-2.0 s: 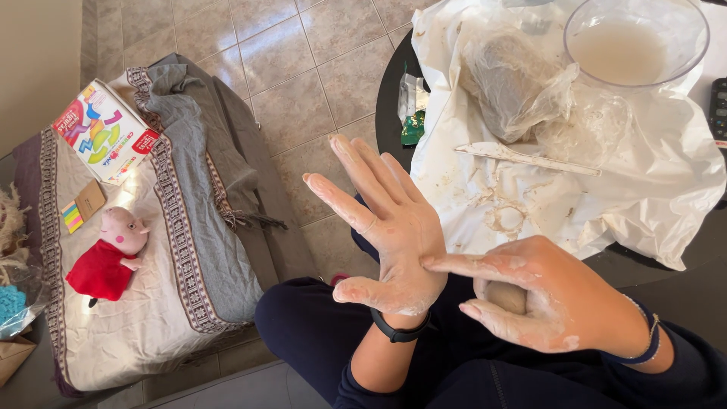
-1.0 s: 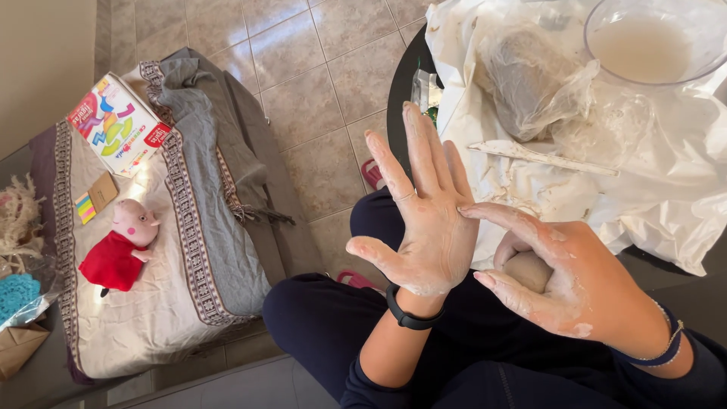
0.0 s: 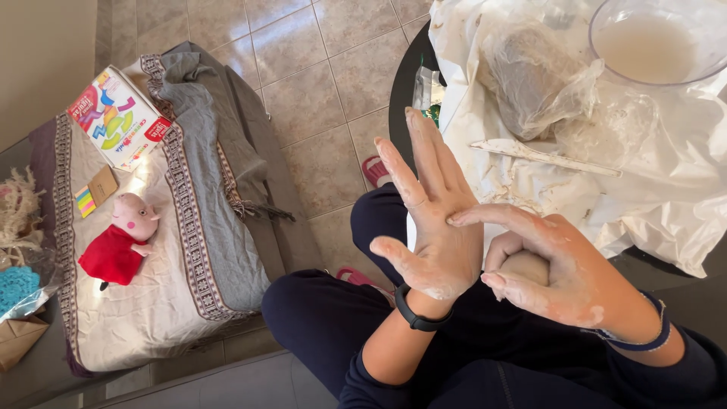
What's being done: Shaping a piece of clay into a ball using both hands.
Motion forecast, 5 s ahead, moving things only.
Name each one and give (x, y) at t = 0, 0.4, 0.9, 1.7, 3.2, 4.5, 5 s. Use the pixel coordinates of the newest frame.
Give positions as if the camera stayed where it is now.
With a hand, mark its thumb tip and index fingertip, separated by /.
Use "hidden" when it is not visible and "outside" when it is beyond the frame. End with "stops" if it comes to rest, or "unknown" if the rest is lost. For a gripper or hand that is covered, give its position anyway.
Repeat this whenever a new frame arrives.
grey clay ball: (524, 269) (507, 296) (538, 268) (510, 306) (565, 325) (586, 284) (573, 284)
left hand: (369, 251)/(383, 142) (366, 233)/(378, 137) (376, 231)/(390, 137) (369, 228)/(384, 135) (377, 219)/(423, 139) (559, 270)/(543, 218) (537, 260)/(530, 226)
right hand: (495, 282)/(457, 224) (478, 315)/(448, 258) (517, 282)/(476, 224) (484, 321)/(448, 267) (555, 350)/(466, 290) (599, 294)/(546, 215) (571, 303)/(509, 250)

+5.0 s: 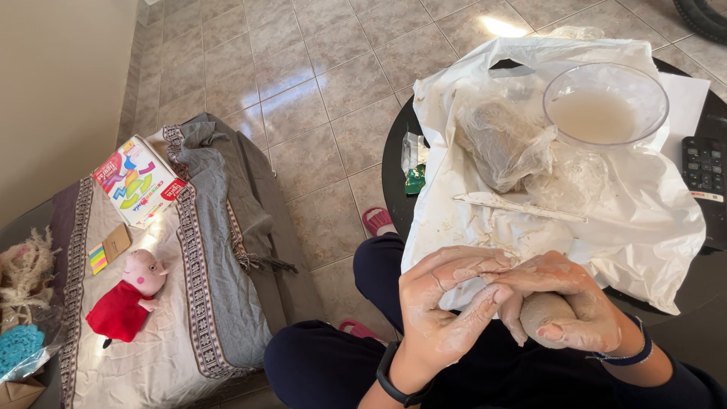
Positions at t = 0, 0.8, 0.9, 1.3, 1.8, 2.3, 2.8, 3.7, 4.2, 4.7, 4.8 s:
grey clay ball: (546, 317) (525, 228) (507, 229) (463, 223) (500, 281) (540, 328) (556, 354) (525, 323) (533, 319) (541, 331) (546, 339)
left hand: (508, 293)/(500, 263) (557, 276)/(515, 194) (541, 257)/(503, 188) (449, 215)/(454, 186) (477, 260)/(494, 210) (576, 329)/(568, 239) (602, 354)/(612, 278) (547, 315)/(547, 239) (577, 322)/(555, 227) (577, 333)/(575, 248) (587, 343)/(592, 257)
right hand: (547, 334)/(489, 286) (593, 202)/(516, 184) (590, 202)/(505, 185) (605, 209)/(503, 179) outside/(645, 139) outside/(715, 164) outside outside/(690, 146) (724, 245)/(688, 152) outside outside

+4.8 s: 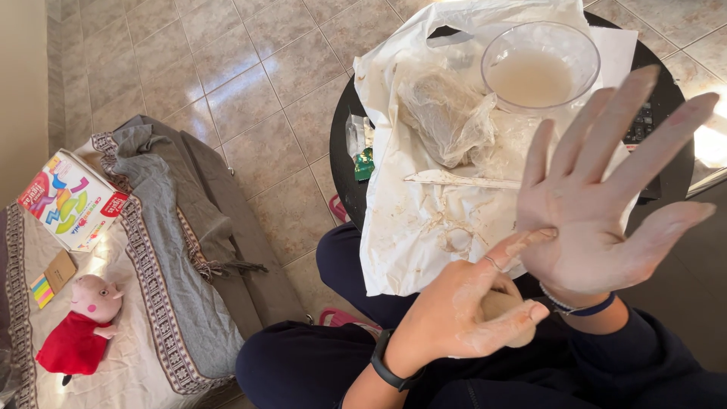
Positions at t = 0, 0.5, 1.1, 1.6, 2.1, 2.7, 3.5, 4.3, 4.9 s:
grey clay ball: (505, 317) (493, 322) (492, 309) (503, 325) (480, 310) (497, 319) (454, 313) (494, 320) (500, 341)
left hand: (543, 316)/(542, 229) (519, 320)/(529, 255) (522, 310)/(508, 220) (532, 332)/(540, 252) (514, 317)/(504, 214) (533, 328)/(530, 226) (480, 321)/(486, 227) (528, 336)/(528, 234) (532, 362)/(550, 286)
right hand: (704, 213)/(679, 112) (722, 187)/(690, 101) (700, 198)/(662, 106) (723, 185)/(696, 94) (663, 206)/(606, 114) (656, 181)/(622, 103) (644, 182)/(595, 106) (657, 185)/(601, 102) (664, 178)/(613, 100)

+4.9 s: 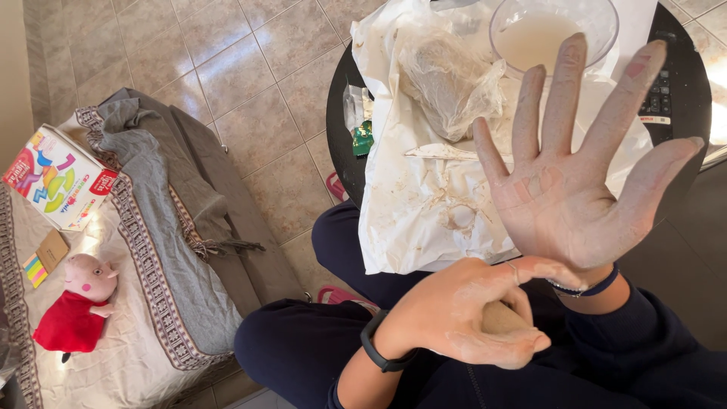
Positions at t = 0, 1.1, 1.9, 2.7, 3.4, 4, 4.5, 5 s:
grey clay ball: (504, 327) (473, 289) (432, 315) (453, 319) (429, 251) stops
left hand: (538, 349)/(559, 271) (511, 298)/(499, 200) (431, 296)/(494, 214) (454, 314)/(494, 212) (407, 209)/(445, 181) (399, 206)/(437, 185) (401, 207)/(440, 186) (396, 206)/(421, 171)
right hand: (687, 156)/(637, 68) (693, 170)/(566, 66) (553, 216)/(492, 164) (516, 230)/(495, 220) (505, 218)/(494, 199) (490, 214)/(478, 188) (485, 223)/(481, 204) (495, 228)/(477, 227)

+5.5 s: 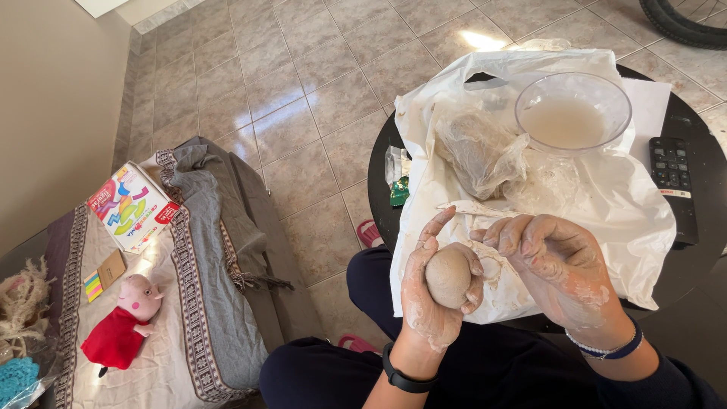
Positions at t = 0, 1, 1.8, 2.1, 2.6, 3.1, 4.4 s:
grey clay ball: (449, 277) (437, 262) (439, 268) (445, 277) (434, 277) (446, 284) (445, 284)
left hand: (425, 236)/(449, 209) (401, 231)/(437, 215) (367, 240)/(434, 213) (377, 241)/(445, 216) (375, 238)/(438, 220) (385, 241)/(447, 222) (383, 242)/(443, 220)
right hand: (538, 259)/(529, 253) (553, 281)/(504, 226) (504, 297)/(450, 232) (503, 299)/(447, 242) (515, 313)/(442, 263) (510, 302)/(446, 254) (503, 327)/(453, 310)

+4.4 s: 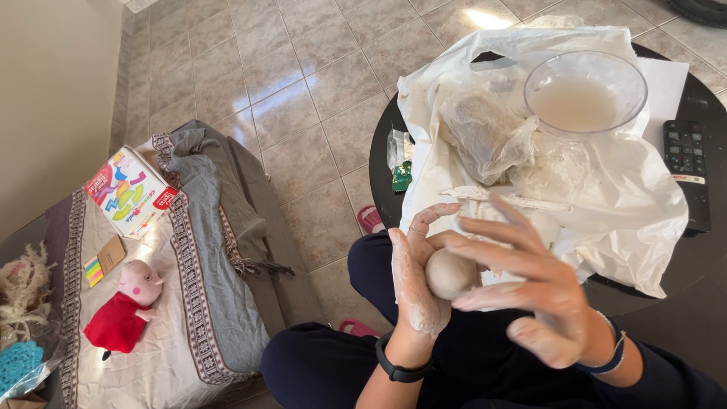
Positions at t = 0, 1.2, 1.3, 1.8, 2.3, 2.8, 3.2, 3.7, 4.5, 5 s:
grey clay ball: (451, 274) (462, 283) (464, 283) (445, 242) (441, 254) (445, 260) (447, 265) (470, 283) (519, 276) (550, 272)
left hand: (387, 230)/(449, 208) (394, 229)/(464, 211) (395, 226)/(468, 211) (402, 232)/(435, 200) (402, 240)/(438, 203) (408, 250)/(468, 204) (399, 243)/(448, 202) (402, 258)/(412, 207) (514, 266)/(530, 239) (562, 309)/(547, 241)
right hand: (514, 320)/(460, 302) (461, 319)/(443, 278) (460, 322)/(446, 293) (466, 294)/(448, 223) (517, 318)/(481, 297) (456, 295)/(445, 270) (503, 332)/(487, 333) (470, 287)/(443, 245) (545, 254)/(539, 262) (613, 241)/(576, 248)

